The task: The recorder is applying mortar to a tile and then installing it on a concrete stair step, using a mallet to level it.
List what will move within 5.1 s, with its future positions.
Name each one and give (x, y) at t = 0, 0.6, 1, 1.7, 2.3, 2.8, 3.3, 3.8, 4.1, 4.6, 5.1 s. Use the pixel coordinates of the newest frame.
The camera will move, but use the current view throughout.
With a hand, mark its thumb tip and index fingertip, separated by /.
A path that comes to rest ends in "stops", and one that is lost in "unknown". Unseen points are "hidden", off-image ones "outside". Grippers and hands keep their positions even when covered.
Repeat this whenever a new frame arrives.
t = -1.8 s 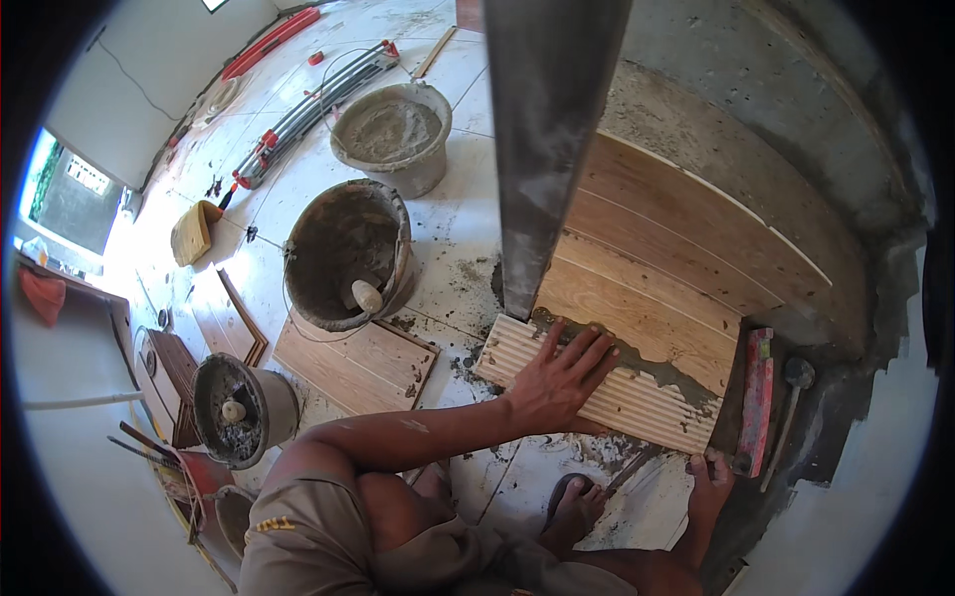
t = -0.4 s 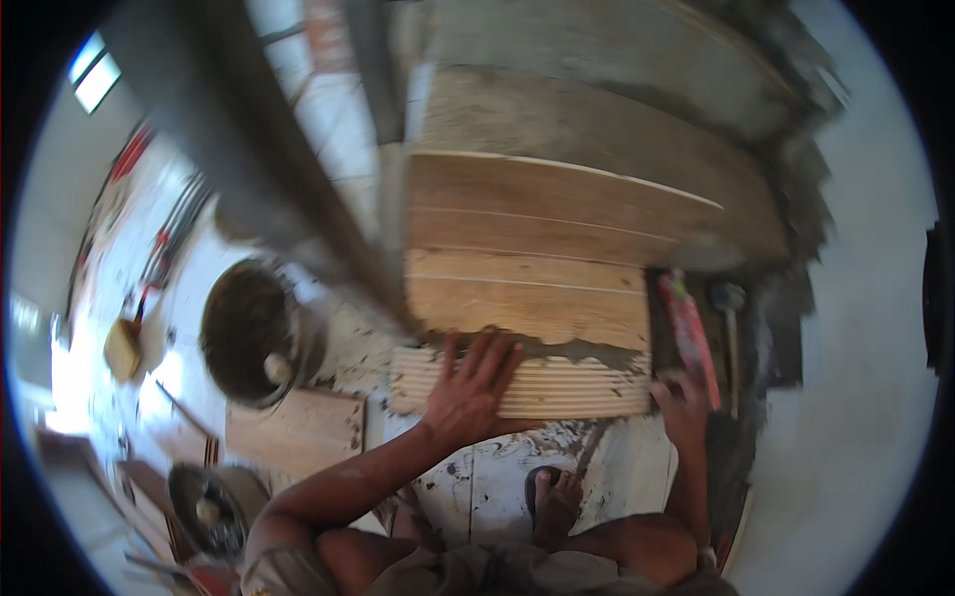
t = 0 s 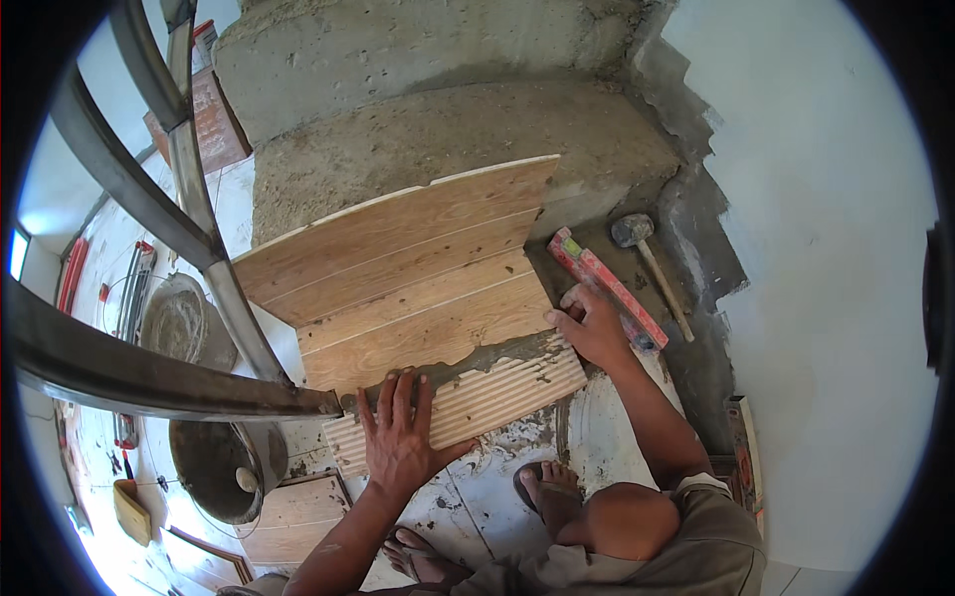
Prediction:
rubber mallet with wooden handle: (646, 256) (644, 252) (655, 296) (606, 289) (565, 343) (536, 405) (521, 417) (502, 377) (506, 360) (633, 294) (625, 267)
right hand: (551, 317)/(566, 312) (646, 276)/(661, 267) (651, 314)/(665, 316) (603, 312)/(634, 302) (561, 367)/(586, 364) (541, 431)/(562, 434) (521, 439)/(541, 440) (510, 407)/(530, 410) (512, 392)/(533, 393) (636, 324)/(653, 326) (636, 288)/(645, 280)

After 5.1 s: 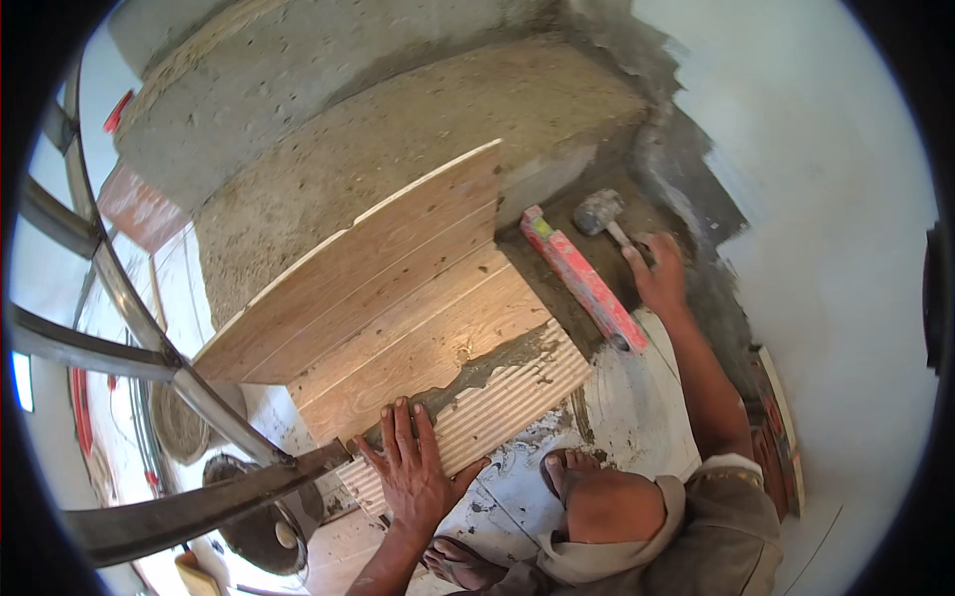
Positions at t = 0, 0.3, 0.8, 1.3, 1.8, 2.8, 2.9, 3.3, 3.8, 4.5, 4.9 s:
red spirit level: (583, 280) (583, 280) (583, 280) (583, 280) (583, 280) (583, 280) (583, 280) (578, 275) (696, 274) (364, 288) (383, 295)
left hand: (483, 462)/(414, 411) (483, 462)/(407, 412) (444, 505)/(389, 481) (398, 507)/(371, 503) (390, 506)/(376, 506) (346, 525)/(316, 522) (341, 525)/(310, 523) (303, 531)/(288, 518) (251, 457)/(253, 444) (282, 415)/(280, 397) (297, 418)/(288, 399)
right hand: (631, 251)/(639, 240) (616, 272)/(619, 261) (594, 308)/(593, 293) (598, 372)/(593, 343) (602, 359)/(601, 343) (623, 276)/(636, 240) (614, 270)/(627, 232) (590, 293)/(597, 274) (657, 288)/(664, 257) (394, 307)/(408, 280) (389, 301)/(407, 276)

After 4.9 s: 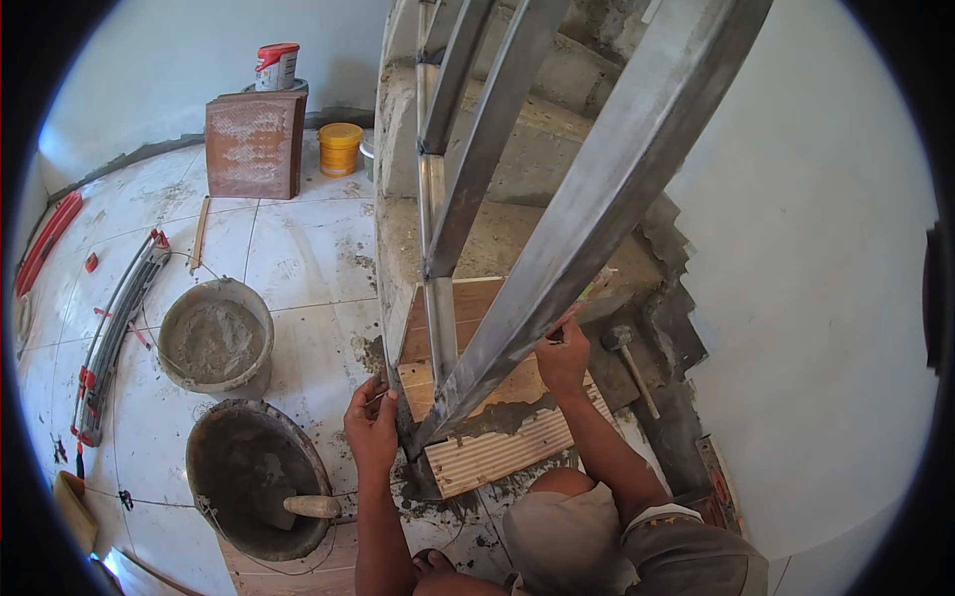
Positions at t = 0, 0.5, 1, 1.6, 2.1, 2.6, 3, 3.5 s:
red spirit level: (575, 308) (648, 306) (626, 352) (591, 343) (549, 322) (514, 317) (508, 311) (505, 309)
left hand: (392, 394)/(378, 380) (379, 391)/(365, 376) (398, 382)/(381, 371) (417, 385)/(397, 370) (413, 379)/(395, 363) stops
right hand: (533, 327)/(545, 319) (630, 317)/(645, 298) (653, 355)/(649, 321) (599, 336)/(614, 310) (564, 341)/(576, 333) (537, 325)/(545, 316) (532, 321)/(539, 312) (525, 321)/(535, 320)

